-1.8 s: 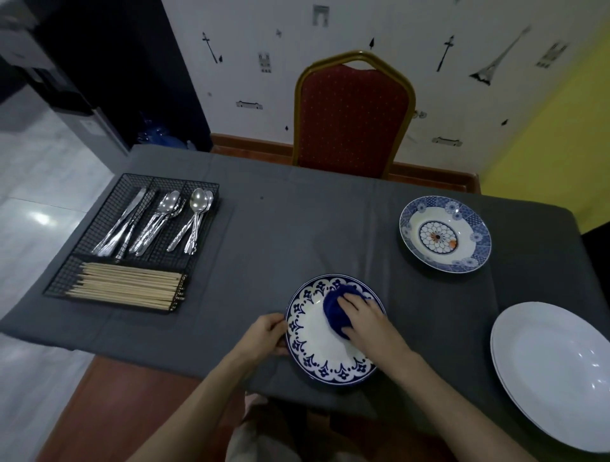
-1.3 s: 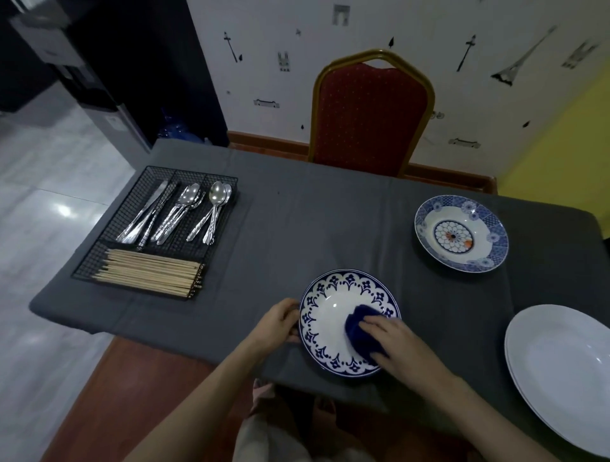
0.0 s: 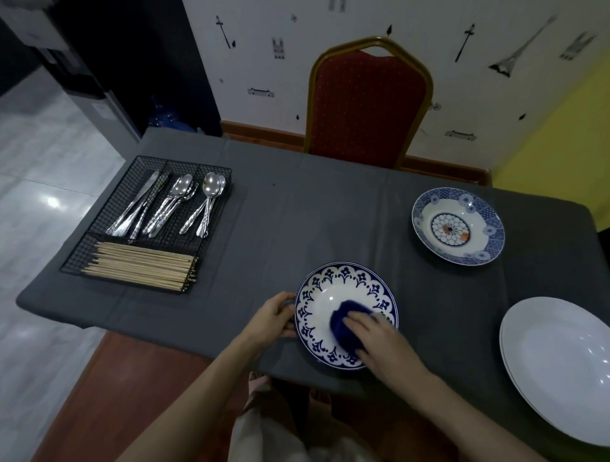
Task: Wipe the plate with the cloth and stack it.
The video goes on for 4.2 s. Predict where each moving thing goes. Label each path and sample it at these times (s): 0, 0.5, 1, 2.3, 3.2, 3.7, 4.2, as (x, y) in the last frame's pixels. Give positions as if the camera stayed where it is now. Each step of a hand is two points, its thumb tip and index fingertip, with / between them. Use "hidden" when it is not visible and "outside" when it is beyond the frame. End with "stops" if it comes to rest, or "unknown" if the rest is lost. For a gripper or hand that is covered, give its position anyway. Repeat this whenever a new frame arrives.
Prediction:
dark blue cloth: (350, 326) (313, 309) (352, 291) (556, 382) (598, 387) (548, 361) (432, 301)
white plate with navy ornamental border: (346, 315) (346, 313) (345, 314) (556, 379) (558, 359) (564, 361) (564, 361)
deep plate with blue floral rim and center medallion: (457, 227) (457, 227) (457, 227) (457, 227) (457, 227) (455, 225) (370, 288)
left hand: (294, 304)/(302, 299) (294, 304)/(304, 300) (297, 315)/(302, 307) (522, 363)/(531, 356) (524, 341)/(519, 329) (432, 248)/(427, 242) (331, 295)/(334, 290)
right hand: (359, 350)/(345, 315) (318, 329)/(307, 295) (352, 307)/(348, 276) (546, 393)/(570, 362) (581, 395)/outside (535, 373)/(559, 347) (426, 317)/(435, 286)

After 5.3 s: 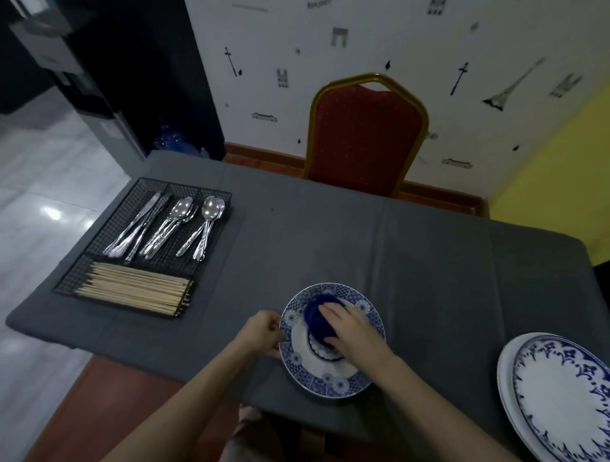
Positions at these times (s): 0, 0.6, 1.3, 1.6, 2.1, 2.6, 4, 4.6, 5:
dark blue cloth: (323, 317) (320, 319) (317, 318) (329, 359) (304, 326) (436, 336) outside (484, 364) (334, 306)
deep plate with blue floral rim and center medallion: (332, 340) (333, 341) (334, 338) (334, 338) (334, 335) (415, 347) (573, 407) stops
left hand: (280, 334)/(281, 335) (282, 333)/(285, 334) (285, 335)/(291, 334) (284, 336)/(290, 334) (283, 329)/(295, 328) (375, 308)/(381, 312) (526, 384)/(516, 381) (454, 330)/(453, 342) (327, 308)/(323, 302)
right hand: (325, 334)/(319, 300) (326, 334)/(316, 304) (323, 336)/(313, 306) (331, 371)/(324, 338) (306, 341)/(302, 309) (426, 361)/(431, 324) outside (469, 384)/(494, 349) (338, 324)/(342, 294)

